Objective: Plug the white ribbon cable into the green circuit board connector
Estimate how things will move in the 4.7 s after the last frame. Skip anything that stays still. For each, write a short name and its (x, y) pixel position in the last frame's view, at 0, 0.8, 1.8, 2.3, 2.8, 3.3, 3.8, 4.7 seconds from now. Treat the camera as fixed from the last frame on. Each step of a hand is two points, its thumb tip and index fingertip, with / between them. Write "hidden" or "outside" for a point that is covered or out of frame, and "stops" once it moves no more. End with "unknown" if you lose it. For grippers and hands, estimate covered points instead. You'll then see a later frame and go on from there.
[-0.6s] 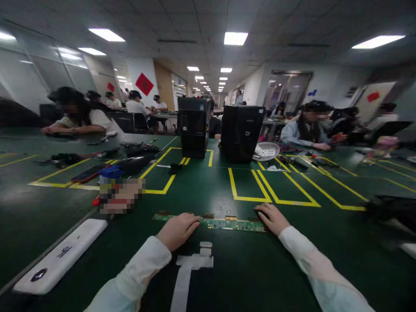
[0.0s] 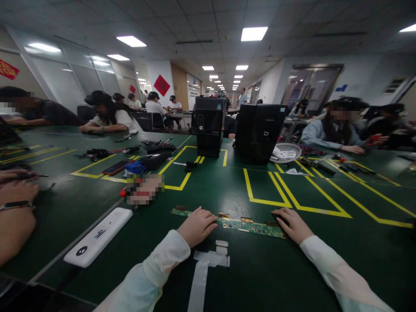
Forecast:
long green circuit board: (228, 223) (228, 223) (228, 223) (228, 223) (223, 216) stops
white ribbon cable: (202, 269) (202, 269) (222, 256) (243, 250) stops
left hand: (217, 224)/(219, 220) (217, 228)/(220, 220) (216, 280)/(227, 256) (251, 276)/(251, 250) (249, 273)/(247, 249) (248, 270)/(246, 245) (251, 271)/(248, 246) (252, 270)/(247, 246)
right hand: (277, 217)/(271, 213) (276, 217)/(270, 213) (260, 244)/(250, 231) (253, 244)/(244, 232) (256, 245)/(246, 232) stops

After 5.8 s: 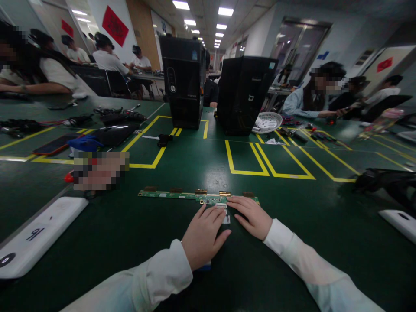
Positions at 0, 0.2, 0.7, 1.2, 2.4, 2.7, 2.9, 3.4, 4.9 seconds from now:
long green circuit board: (198, 198) (198, 197) (201, 199) (203, 199) (319, 200) (344, 201) (341, 196) (345, 200) (341, 195)
white ribbon cable: (226, 218) (222, 219) (204, 229) (207, 230) (302, 201) (321, 196) (322, 199) (313, 201) (162, 244)
left hand: (229, 231)/(228, 213) (223, 222)/(226, 207) (160, 242)/(164, 224) (157, 237)/(160, 218) (157, 238)/(159, 217) (157, 237)/(160, 217) (156, 237)/(159, 217) (149, 236)/(155, 218) (139, 230)/(141, 214)
right hand: (236, 214)/(226, 205) (236, 214)/(225, 205) (233, 219)/(220, 209) (226, 232)/(217, 213) unknown

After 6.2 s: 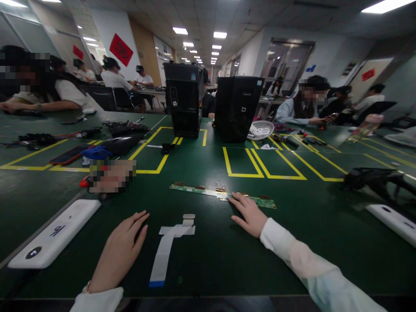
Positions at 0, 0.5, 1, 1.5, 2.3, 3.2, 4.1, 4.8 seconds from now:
long green circuit board: (221, 195) (189, 202) (189, 203) (191, 202) (191, 200) (193, 198) (194, 199) (201, 202)
white ribbon cable: (167, 241) (167, 241) (173, 235) (209, 226) (217, 222) (217, 220) (198, 231) (206, 233)
left hand: (147, 228)/(148, 214) (148, 228)/(149, 214) (170, 240)/(180, 223) (209, 240)/(215, 221) (217, 235)/(219, 217) (216, 231)/(220, 214) (153, 231)/(154, 216) (153, 230)/(154, 214)
right hand: (231, 217)/(228, 199) (203, 225)/(201, 204) (227, 217)/(220, 204) (225, 219)/(219, 205) (225, 223)/(218, 206) (224, 225)/(219, 205) (217, 228)/(208, 213) (227, 235)/(218, 217)

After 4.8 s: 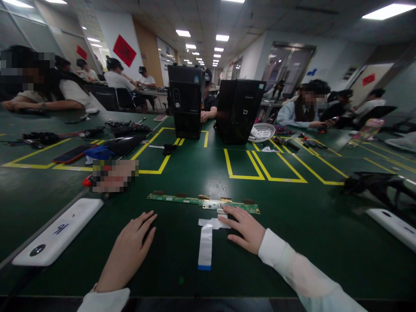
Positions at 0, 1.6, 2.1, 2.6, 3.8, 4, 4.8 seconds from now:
long green circuit board: (203, 203) (327, 195) (330, 197) (330, 197) (326, 193) (317, 190) (236, 188)
white ribbon cable: (207, 234) (305, 193) (288, 194) (205, 219) (190, 235) stops
right hand: (228, 237)/(219, 218) (319, 200)/(323, 200) (303, 203)/(301, 197) (223, 220)/(218, 207) (309, 191)/(319, 193) (302, 191)/(313, 191) (236, 213)/(236, 197)

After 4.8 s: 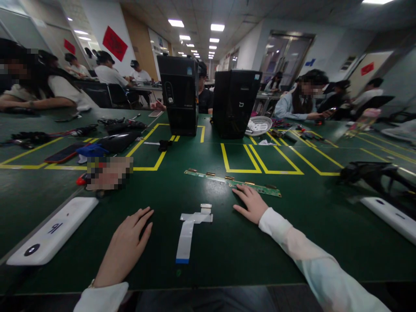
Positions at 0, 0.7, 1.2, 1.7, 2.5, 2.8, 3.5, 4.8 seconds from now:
long green circuit board: (232, 182) (201, 199) (203, 199) (203, 199) (197, 200) stops
white ribbon cable: (187, 229) (204, 220) (212, 223) (217, 223) (221, 223) stops
left hand: (152, 225)/(153, 210) (200, 234)/(206, 218) (209, 239)/(214, 223) (218, 233)/(223, 223) (220, 233)/(224, 217) (222, 234)/(223, 216) stops
right hand: (233, 206)/(233, 190) (214, 221)/(207, 204) unknown

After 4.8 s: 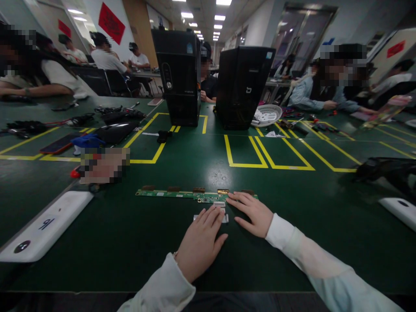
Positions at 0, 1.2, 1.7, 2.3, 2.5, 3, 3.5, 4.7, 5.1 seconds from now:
long green circuit board: (197, 195) (196, 196) (223, 201) (310, 203) (321, 199) (340, 188) (345, 189) stops
white ribbon cable: (225, 218) (202, 228) (232, 235) (293, 219) (299, 206) (312, 182) (312, 188) (172, 234) (172, 233)
left hand: (225, 234)/(225, 213) (170, 228)/(172, 210) (162, 228)/(164, 210) (164, 225)/(164, 208) (164, 225)/(164, 208) (164, 225)/(165, 208) (164, 222)/(165, 207) stops
right hand: (236, 218)/(226, 200) (224, 225)/(214, 208) (249, 238)/(238, 217) (316, 229)/(306, 213) (319, 217)/(315, 205) (327, 192)/(330, 191) (324, 190)/(327, 191) (201, 227)/(194, 204) (304, 178)/(310, 174)

